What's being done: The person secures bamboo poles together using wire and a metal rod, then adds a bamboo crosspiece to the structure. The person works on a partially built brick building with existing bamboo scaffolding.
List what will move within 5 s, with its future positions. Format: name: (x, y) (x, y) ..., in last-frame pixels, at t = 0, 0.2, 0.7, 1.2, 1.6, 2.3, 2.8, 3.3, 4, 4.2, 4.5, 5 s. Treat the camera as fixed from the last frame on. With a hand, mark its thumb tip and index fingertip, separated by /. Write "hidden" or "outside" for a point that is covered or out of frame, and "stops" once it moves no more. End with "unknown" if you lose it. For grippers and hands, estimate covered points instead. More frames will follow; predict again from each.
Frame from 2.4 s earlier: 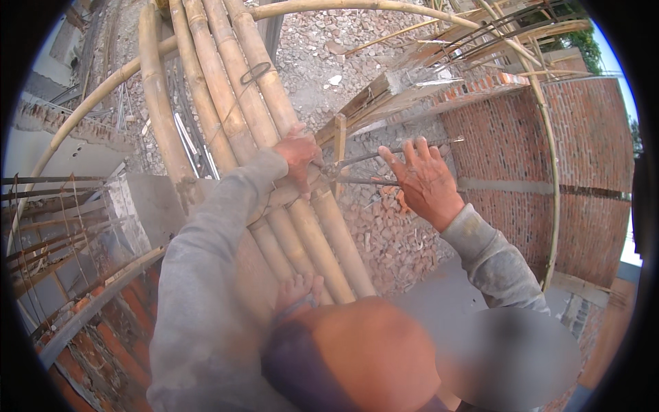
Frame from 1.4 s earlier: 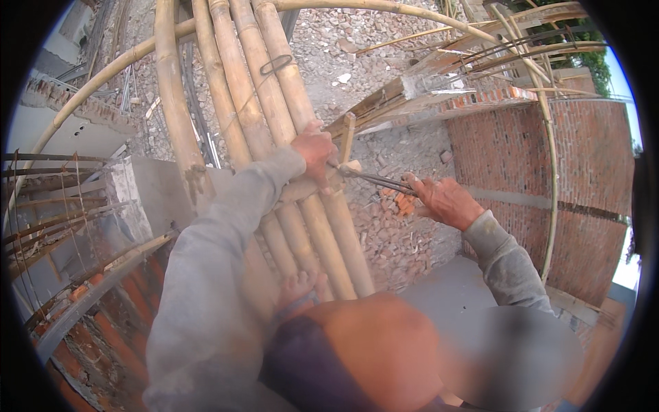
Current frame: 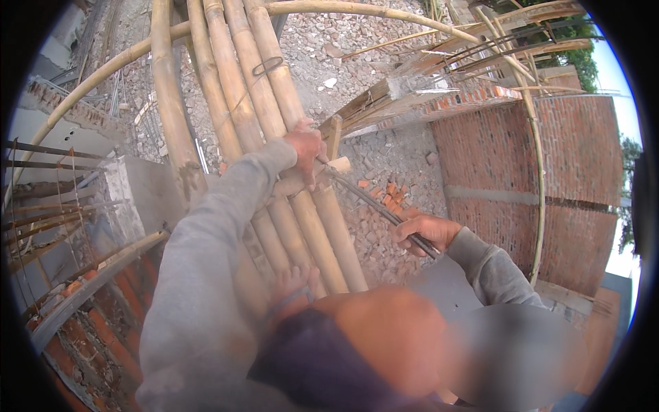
long-handled steel pincers: (373, 203) (379, 189) (376, 190) (374, 203) (373, 194) (376, 205) (373, 194) (377, 191) (372, 198) (372, 200) (371, 218) (372, 212)
left hand: (308, 190)/(318, 160) (302, 194)/(319, 163) (312, 190)/(320, 161) (314, 188)/(320, 161) (316, 188)/(320, 161) (309, 185)/(323, 161) (306, 154)/(340, 154) (313, 152)/(340, 154) (316, 150)/(340, 153) (320, 154)/(342, 154) (316, 152)/(337, 156) (318, 170)/(330, 160)
right hand: (395, 233)/(402, 233) (406, 214)/(424, 215) (402, 208)/(417, 209) (404, 231)/(409, 224) (404, 218)/(417, 217) (407, 223)/(416, 212) (402, 216)/(418, 221) (406, 214)/(414, 201) (402, 225)/(419, 228) (402, 224)/(412, 226) (410, 244)/(415, 242) (401, 240)/(402, 229)

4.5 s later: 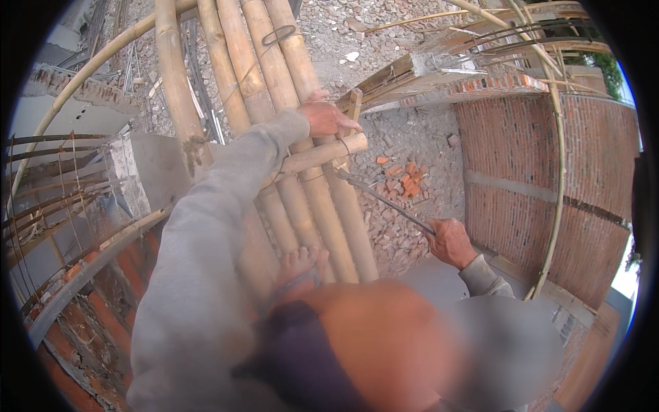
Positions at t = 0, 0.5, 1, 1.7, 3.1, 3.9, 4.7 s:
long-handled steel pincers: (386, 201) (388, 195) (332, 243) (326, 231) stops
left hand: (332, 127)/(355, 132) (333, 145)/(347, 135) (341, 129)/(347, 123) (341, 125)/(346, 119) (326, 155)/(343, 102) (330, 144)/(345, 113) (322, 155)/(346, 108)
right hand: (425, 232)/(431, 230) (416, 226)/(418, 215) (372, 258)/(373, 233) (358, 210)/(366, 191) (351, 124)/(353, 117) (360, 142)/(360, 139) (353, 229)/(363, 197)

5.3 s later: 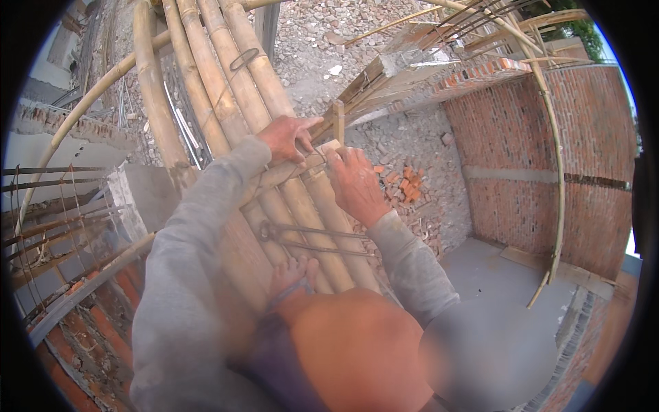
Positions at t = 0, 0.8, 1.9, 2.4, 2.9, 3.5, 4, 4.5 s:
long-handled steel pincers: (311, 239) (311, 239) (311, 239) (308, 239) (346, 234) (363, 152) (357, 148) (354, 156)
right hand: (336, 180)/(328, 154) (314, 183)/(316, 168) (323, 163)/(325, 153) (333, 256)/(327, 233) (364, 258)/(352, 244) (386, 162)/(362, 129) (380, 156)/(358, 129) (377, 163)/(386, 159)

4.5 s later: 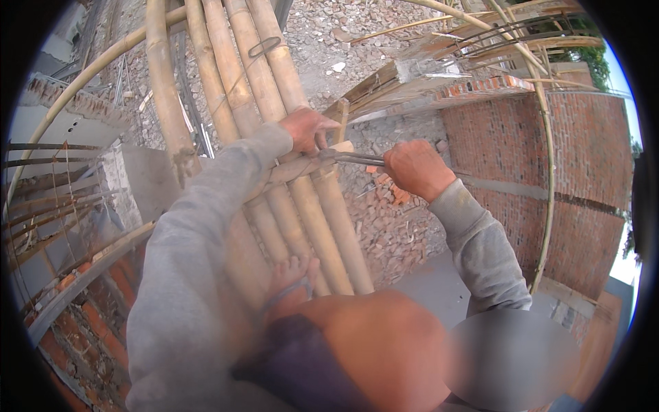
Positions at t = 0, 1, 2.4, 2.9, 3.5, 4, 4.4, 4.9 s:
long-handled steel pincers: (369, 160) (373, 163) (385, 163) (380, 173) (385, 187) (381, 175) (385, 187) (400, 258)
left hand: (311, 158)/(338, 125) (314, 165)/(324, 143) (313, 167)/(327, 146) (312, 166)/(321, 145) (316, 168)/(325, 146) (315, 168)/(325, 145) (314, 164)/(325, 144) (316, 171)/(315, 156)
right hand: (388, 168)/(397, 166) (396, 180)/(411, 166) (440, 170)/(441, 165) (423, 206)/(434, 185) (426, 220)/(428, 211) (413, 194)/(435, 196) (439, 202)/(426, 192) (432, 280)/(424, 268)

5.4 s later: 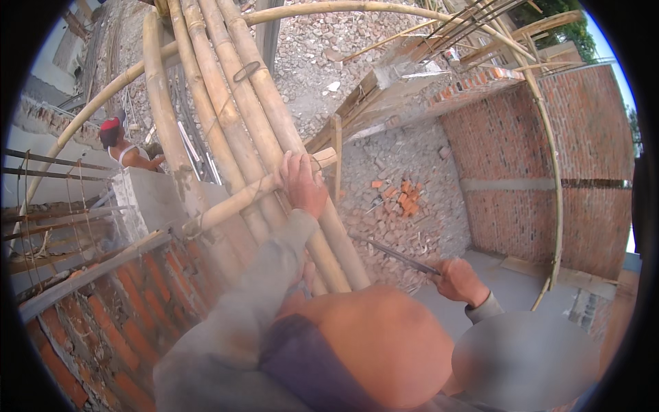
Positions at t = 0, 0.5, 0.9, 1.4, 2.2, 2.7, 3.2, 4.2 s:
long-handled steel pincers: (408, 261) (394, 250) (380, 170) (365, 166) (363, 170) (360, 154) (356, 150) (370, 167)
left hand: (317, 174)/(310, 158) (310, 166)/(312, 161) (304, 179)/(297, 164) (305, 233)/(299, 219) (289, 206)/(279, 162) (292, 206)/(281, 163) stops
right hand: (431, 277)/(424, 266) (431, 275)/(425, 263) (429, 201)/(415, 167) (406, 181)/(396, 154) (411, 187)/(399, 164) (421, 145)/(415, 133) (411, 138)/(406, 120) (416, 172)/(428, 168)

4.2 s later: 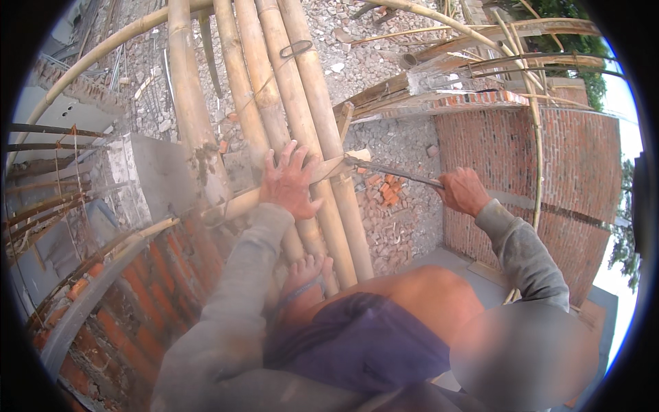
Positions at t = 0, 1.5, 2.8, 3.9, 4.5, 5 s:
right hand: (439, 188)/(449, 186) (443, 182)/(450, 173) (440, 187)/(438, 178) (437, 195)/(444, 180) (441, 205)/(449, 198) (441, 220)/(448, 218)

